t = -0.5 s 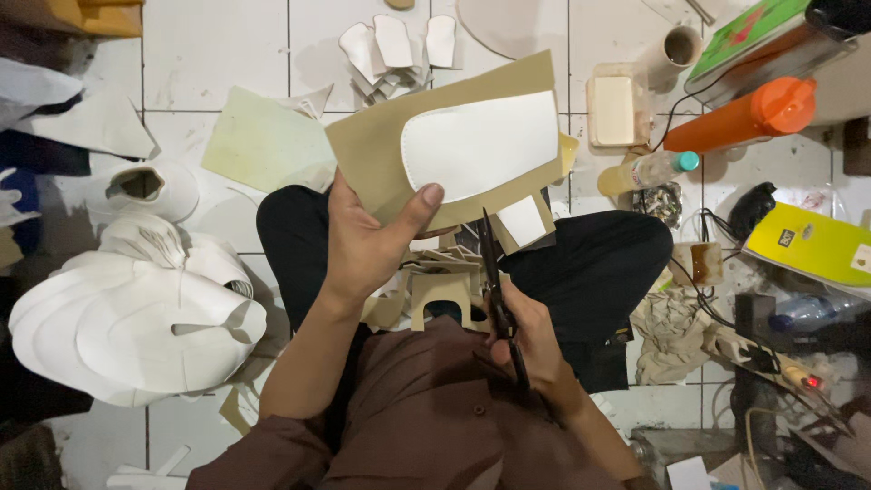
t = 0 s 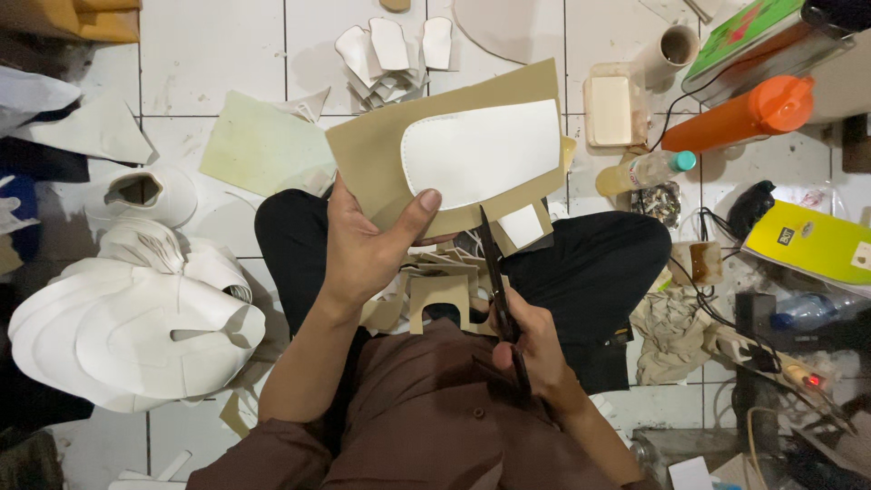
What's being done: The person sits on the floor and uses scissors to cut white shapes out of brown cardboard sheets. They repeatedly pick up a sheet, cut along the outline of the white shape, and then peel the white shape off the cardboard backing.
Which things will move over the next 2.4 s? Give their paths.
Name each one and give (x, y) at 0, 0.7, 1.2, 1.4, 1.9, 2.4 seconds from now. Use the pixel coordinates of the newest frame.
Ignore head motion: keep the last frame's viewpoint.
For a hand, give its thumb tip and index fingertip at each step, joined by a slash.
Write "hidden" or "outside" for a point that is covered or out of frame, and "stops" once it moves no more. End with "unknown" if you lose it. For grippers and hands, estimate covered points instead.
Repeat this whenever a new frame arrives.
brown cardboard sheet with white shape: (449, 151) (450, 162) (404, 318) (446, 254) (416, 137) (431, 143)
black scissors: (497, 287) (493, 293) (550, 252) (560, 218) (511, 278) (478, 287)
left hand: (436, 195)/(396, 152) (429, 194)/(394, 156) (426, 298)/(444, 246) (407, 209)/(446, 160) (406, 190)/(395, 176) (426, 202)/(415, 185)
right hand: (492, 362)/(488, 327) (486, 360)/(490, 331) (492, 327)/(524, 271) (456, 279)/(489, 246) (502, 317)/(488, 281) (475, 355)/(478, 315)

